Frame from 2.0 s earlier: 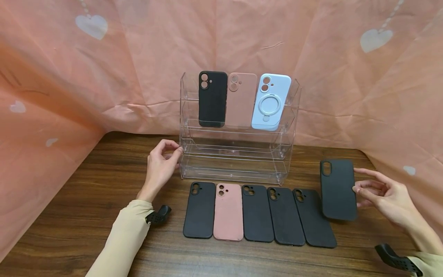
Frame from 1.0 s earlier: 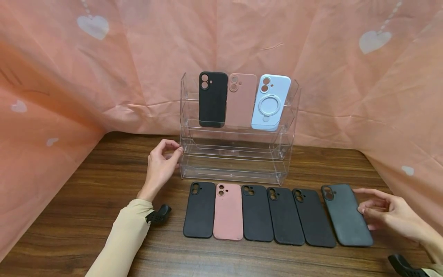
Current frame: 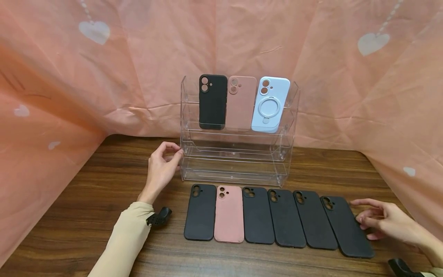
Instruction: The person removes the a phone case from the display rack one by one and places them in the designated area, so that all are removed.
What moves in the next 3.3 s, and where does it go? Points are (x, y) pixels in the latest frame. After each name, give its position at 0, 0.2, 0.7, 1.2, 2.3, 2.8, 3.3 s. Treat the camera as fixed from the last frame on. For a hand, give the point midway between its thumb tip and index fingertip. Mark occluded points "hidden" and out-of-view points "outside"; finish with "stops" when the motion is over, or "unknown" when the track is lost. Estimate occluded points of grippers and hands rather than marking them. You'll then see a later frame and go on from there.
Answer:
left hand: (185, 150) (185, 150) (186, 149) (186, 150) (198, 99) (207, 97) (206, 96)
right hand: (361, 211) (358, 203) (340, 172) (310, 153) (294, 153) stops

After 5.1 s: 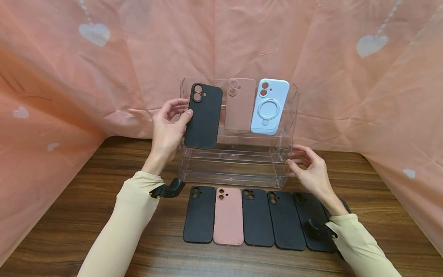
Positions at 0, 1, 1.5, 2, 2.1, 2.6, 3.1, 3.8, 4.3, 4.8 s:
black phone case: (204, 115) (200, 154) (188, 174) (177, 190) (175, 193) (170, 203) (171, 206) (173, 209) stops
left hand: (194, 105) (190, 144) (181, 163) (170, 178) (168, 181) (165, 189) (167, 191) (171, 197) (171, 201) (181, 169)

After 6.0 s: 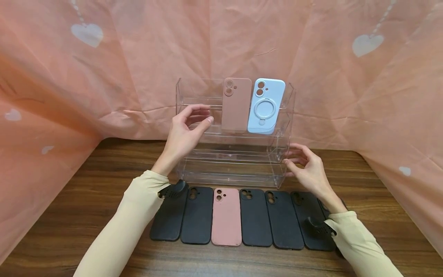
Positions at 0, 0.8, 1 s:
left hand: (215, 113) (227, 107) (226, 105)

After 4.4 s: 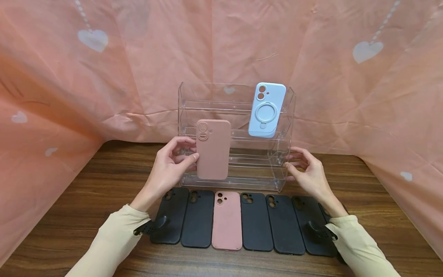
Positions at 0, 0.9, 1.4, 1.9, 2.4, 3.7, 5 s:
pink phone case: (213, 150) (182, 176) (166, 181) (156, 186) (145, 191) (143, 210) (149, 207)
left hand: (201, 150) (170, 174) (155, 180) (147, 183) (136, 186) (138, 205) (150, 176)

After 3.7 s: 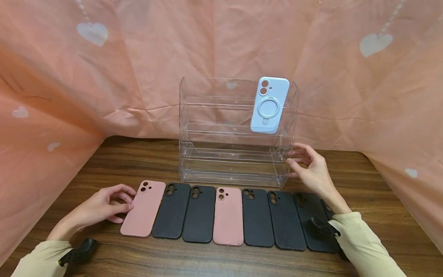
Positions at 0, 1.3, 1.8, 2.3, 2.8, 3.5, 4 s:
left hand: (140, 201) (151, 172) (166, 160) (185, 148) (206, 141) (232, 123) (246, 111)

